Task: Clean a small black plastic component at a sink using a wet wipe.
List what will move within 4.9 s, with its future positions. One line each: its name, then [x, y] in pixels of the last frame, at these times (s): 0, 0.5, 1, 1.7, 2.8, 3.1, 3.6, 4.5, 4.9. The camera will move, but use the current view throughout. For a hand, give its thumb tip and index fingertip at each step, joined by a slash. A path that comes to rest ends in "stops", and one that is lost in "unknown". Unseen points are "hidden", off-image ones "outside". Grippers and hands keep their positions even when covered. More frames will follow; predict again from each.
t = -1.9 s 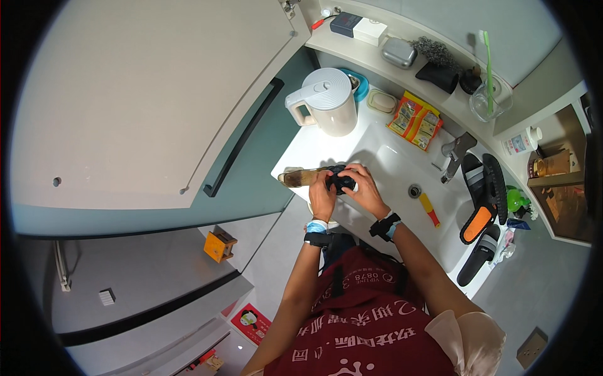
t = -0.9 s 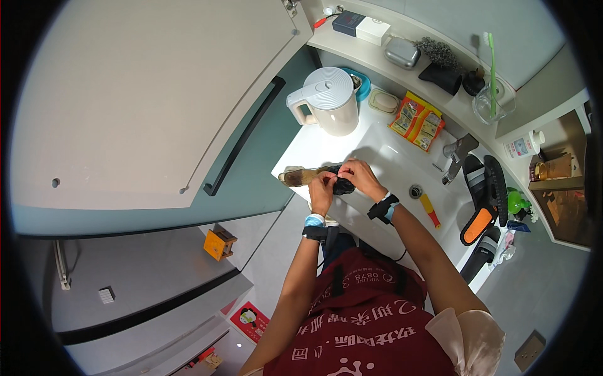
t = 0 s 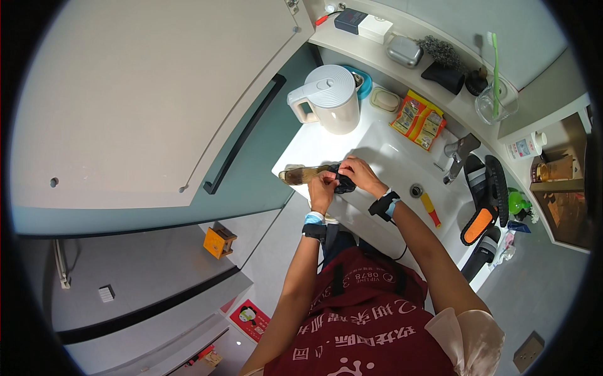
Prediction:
small white wet wipe: hidden hidden [362, 161] hidden hidden [363, 188] hidden hidden hidden
right hand: [341, 171]/[343, 169] [340, 170]/[342, 168] [353, 162]/[351, 161] [346, 172]/[345, 169] [347, 169]/[349, 171] [356, 176]/[357, 181] [348, 184]/[349, 183] stops

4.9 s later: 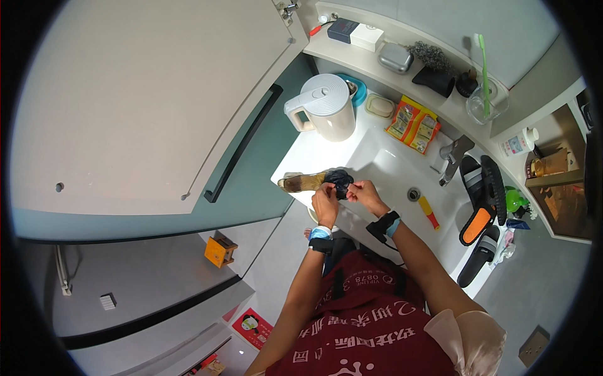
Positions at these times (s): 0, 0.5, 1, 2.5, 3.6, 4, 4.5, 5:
tan sandal with black flower ornament: [321, 181] [322, 181] [321, 181] [323, 182] [376, 187] [369, 185] [338, 182] [329, 186]
left hand: [334, 188]/[331, 187] [341, 188]/[337, 191] [339, 189]/[336, 190] [318, 183]/[315, 166] [366, 205]/[360, 189] [358, 204]/[351, 188] [328, 202]/[324, 185] [339, 196]/[328, 163]
right hand: [346, 186]/[346, 191] [348, 185]/[349, 190] [347, 182]/[346, 187] [359, 178]/[362, 172] [407, 187]/[390, 179] [401, 180]/[397, 169] [341, 184]/[360, 164] [350, 176]/[352, 170]

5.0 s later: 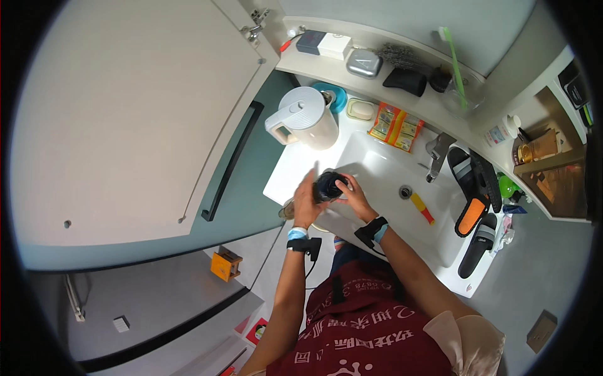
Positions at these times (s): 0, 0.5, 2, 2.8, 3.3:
tan sandal with black flower ornament: [318, 194] [326, 194] [398, 192] stops
chrome faucet lever: [439, 145] [439, 145] [429, 147] [423, 144] [423, 144]
left hand: [329, 202]/[315, 172] [306, 215]/[306, 194] [425, 150]/[427, 144] [421, 185]/[419, 177] [419, 177]/[420, 177]
right hand: [337, 182]/[340, 176] [350, 182]/[348, 177] [419, 177]/[416, 171] [422, 180]/[418, 174] [424, 183]/[421, 177]

